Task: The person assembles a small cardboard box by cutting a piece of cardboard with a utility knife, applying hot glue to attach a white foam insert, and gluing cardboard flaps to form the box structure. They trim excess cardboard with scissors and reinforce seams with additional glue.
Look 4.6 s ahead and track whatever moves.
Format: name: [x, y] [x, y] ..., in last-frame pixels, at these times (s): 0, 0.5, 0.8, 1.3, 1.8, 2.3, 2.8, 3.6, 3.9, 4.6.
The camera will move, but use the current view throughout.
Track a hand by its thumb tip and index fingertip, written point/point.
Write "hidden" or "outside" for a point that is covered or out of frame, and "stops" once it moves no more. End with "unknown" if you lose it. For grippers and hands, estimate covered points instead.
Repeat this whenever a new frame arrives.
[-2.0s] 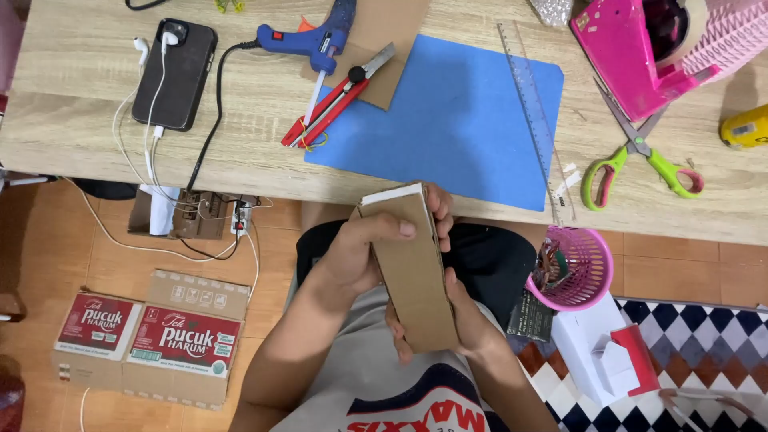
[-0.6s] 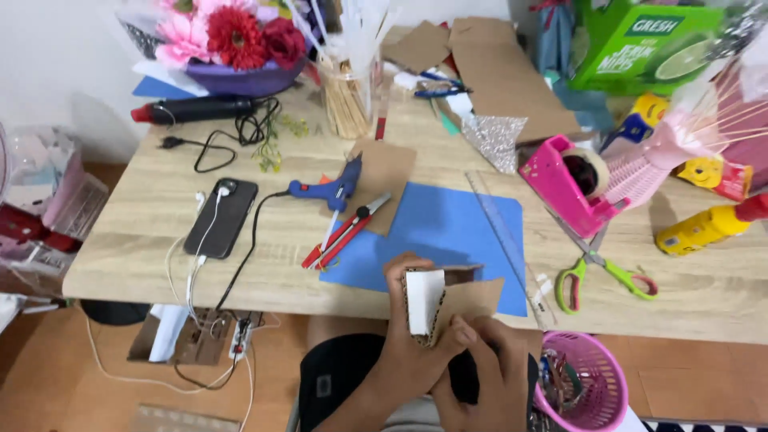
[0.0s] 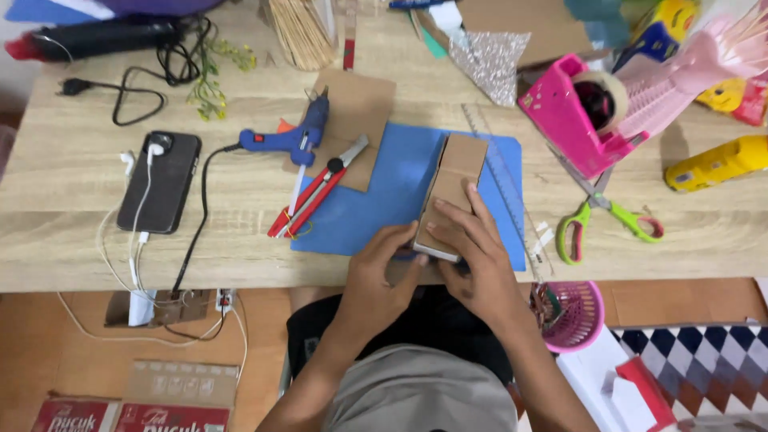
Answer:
folded cardboard piece with red Teh print: [451, 196] [445, 186] [435, 192] [436, 191] [442, 193] [444, 194] [440, 192] stops
white foam block: [436, 252] [412, 236] [411, 238] [420, 252] [419, 249] [422, 250] [419, 248] [426, 255] stops
red utility knife: [317, 190] [317, 190] [317, 190] [317, 190] [317, 190] [335, 169] [385, 256] [402, 268] stops
left hand: [424, 256]/[421, 221] [406, 257]/[401, 233] [336, 237]/[339, 216] [410, 265]/[405, 234] [405, 274]/[407, 235] [317, 181]/[308, 189] [378, 277]/[371, 266] [396, 295]/[399, 265] [390, 300]/[398, 272] [392, 305]/[394, 275]
right hand: [435, 249]/[426, 229] [424, 252]/[420, 234] [420, 256]/[421, 235] [417, 267]/[422, 229] [419, 253]/[419, 233] stops

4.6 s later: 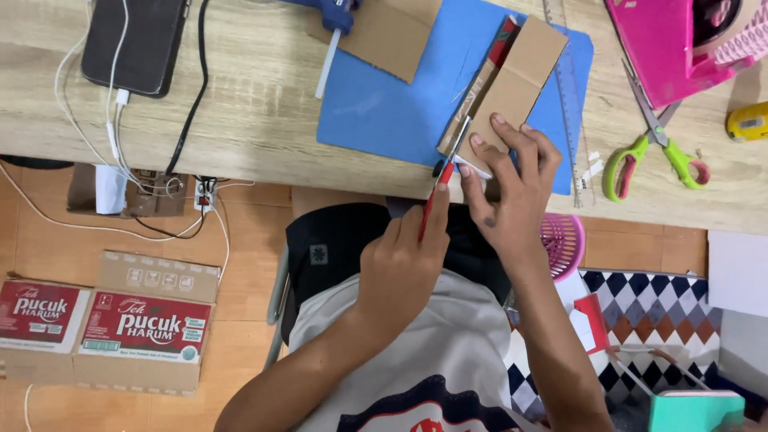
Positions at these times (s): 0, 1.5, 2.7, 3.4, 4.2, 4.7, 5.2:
folded cardboard piece with red Teh print: [508, 92] [503, 84] [490, 128] outside outside [565, 416] outside
white foam block: [472, 167] [475, 167] [443, 188] outside outside [564, 399] [521, 423]
red utility knife: [442, 182] [450, 173] [382, 79] stops
left hand: [433, 219]/[445, 186] [437, 189]/[449, 157] [435, 226]/[423, 197] outside outside/[571, 394] outside/[585, 362] outside/[599, 401]
right hand: [462, 162]/[471, 140] [471, 158]/[476, 141] [447, 204]/[457, 188] outside outside/[547, 380] [579, 390]/[618, 372] [560, 418]/[577, 427]

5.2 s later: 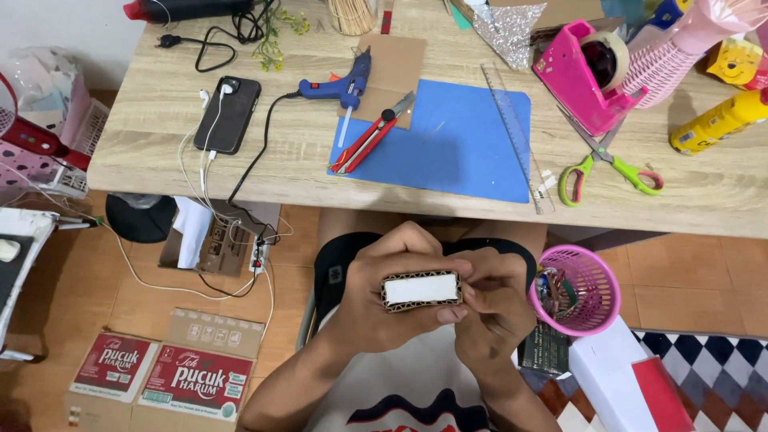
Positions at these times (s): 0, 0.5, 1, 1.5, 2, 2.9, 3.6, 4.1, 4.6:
folded cardboard piece with red Teh print: [422, 305] [435, 258] [464, 173] [480, 154] [463, 183] [456, 196] [448, 194] [447, 193] [475, 186]
white foam block: [421, 289] [436, 243] [462, 123] [484, 116] [453, 127] [456, 140] [452, 141] [451, 144] [475, 145]
blue hot glue gun: [343, 88] [343, 88] [343, 88] [343, 88] [343, 88] [343, 88] [343, 88] [351, 84] [349, 123]
left hand: [462, 310]/[463, 261] [466, 253]/[467, 222] [483, 122]/[487, 114] [494, 124]/[462, 114] [460, 145]/[441, 145] [445, 130]/[435, 133] [419, 144]/[409, 150] [333, 101]/[343, 72] [374, 123]/[354, 128]
right hand: [460, 300]/[462, 293] [463, 268]/[480, 253] [493, 140]/[480, 147] [499, 148]/[504, 148] [477, 159]/[472, 170] [454, 169]/[458, 123] [452, 163]/[456, 120] [449, 165]/[456, 125] [475, 163]/[474, 128]

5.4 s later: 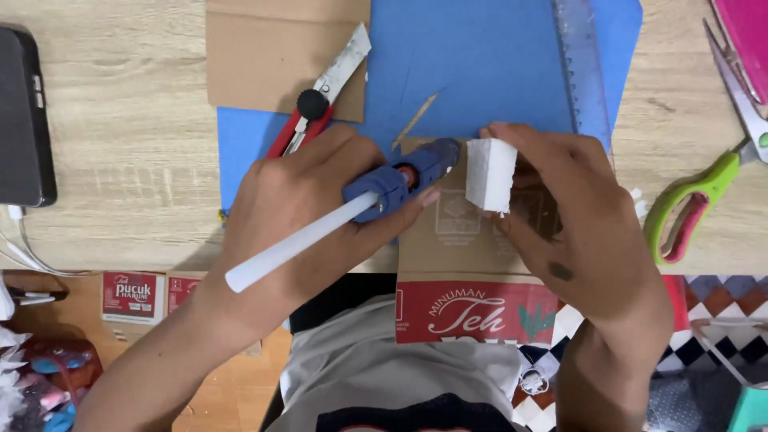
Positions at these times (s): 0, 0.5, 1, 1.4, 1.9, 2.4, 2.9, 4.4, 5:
blue hot glue gun: [400, 181] [400, 166] [340, 166] [392, 179] [413, 173] [338, 181] [413, 191] [415, 201] [246, 227]
left hand: [427, 193]/[369, 188] [429, 184]/[353, 193] [368, 183]/[312, 190] [424, 196]/[350, 203] [433, 190]/[390, 185] [368, 204]/[308, 204] [438, 214]/[389, 195] [446, 220]/[371, 219] [286, 243]/[221, 249]
right hand: [510, 214]/[499, 134] [499, 217]/[496, 132] [497, 214]/[499, 128] [495, 216]/[497, 132] [492, 217]/[494, 131] [495, 215]/[499, 128] [490, 214]/[497, 128] stops

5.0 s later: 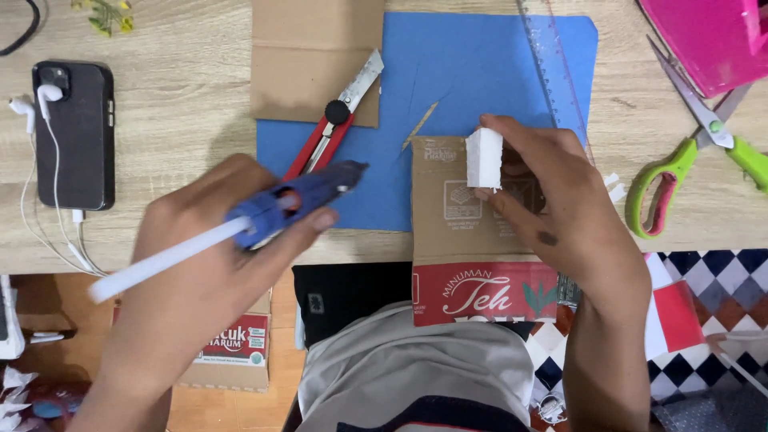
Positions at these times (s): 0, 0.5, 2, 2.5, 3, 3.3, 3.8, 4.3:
folded cardboard piece with red Teh print: [482, 234] [481, 237] [500, 245] [446, 248] [449, 275] [441, 338] [445, 188] [477, 165]
white foam block: [484, 158] [448, 162] [462, 162] [448, 157] [459, 205] [492, 321] [546, 222] [520, 230]
blue hot glue gun: [292, 202] [191, 138] [436, 157] [340, 269] [366, 278] [362, 281] [202, 412] [409, 265]
left hand: [324, 215]/[270, 222] [205, 181]/[174, 166] [435, 174]/[444, 173] [381, 268]/[342, 283] [373, 286]/[352, 295] [389, 303]/[364, 296] [250, 408]/[231, 402] [429, 277]/[407, 276]
right hand: [488, 199]/[486, 124] [471, 192]/[447, 117] [472, 207]/[473, 155] [493, 218]/[479, 158] [455, 232]/[461, 158] [483, 339]/[484, 298] [552, 223]/[590, 202] [527, 240]/[526, 228]

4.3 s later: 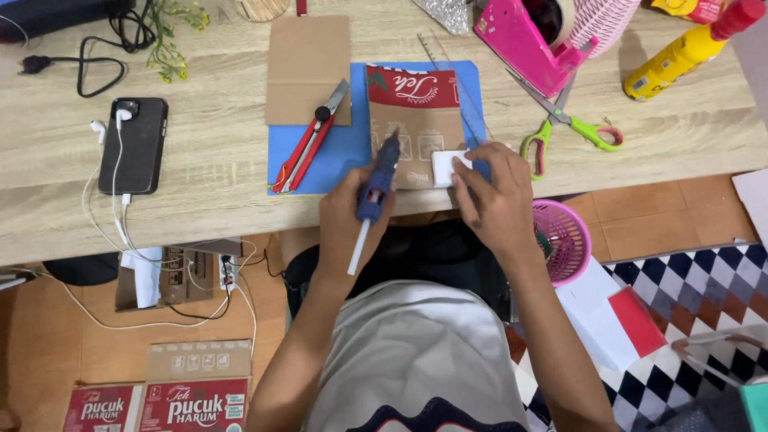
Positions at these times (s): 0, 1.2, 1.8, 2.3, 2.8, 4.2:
folded cardboard piece with red Teh print: [415, 126] [403, 107] [401, 108] [404, 112] [401, 114] [407, 111]
white foam block: [450, 167] [427, 155] stops
blue hot glue gun: [379, 178] [375, 125] [381, 128] [377, 132] [375, 146] [383, 125]
left hand: [393, 185]/[379, 187] [403, 131]/[352, 150] [406, 132]/[361, 149] [402, 136]/[355, 151] [402, 151]/[359, 171] [408, 133]/[356, 149]
right hand: [455, 172]/[454, 165] [421, 175]/[422, 164] stops

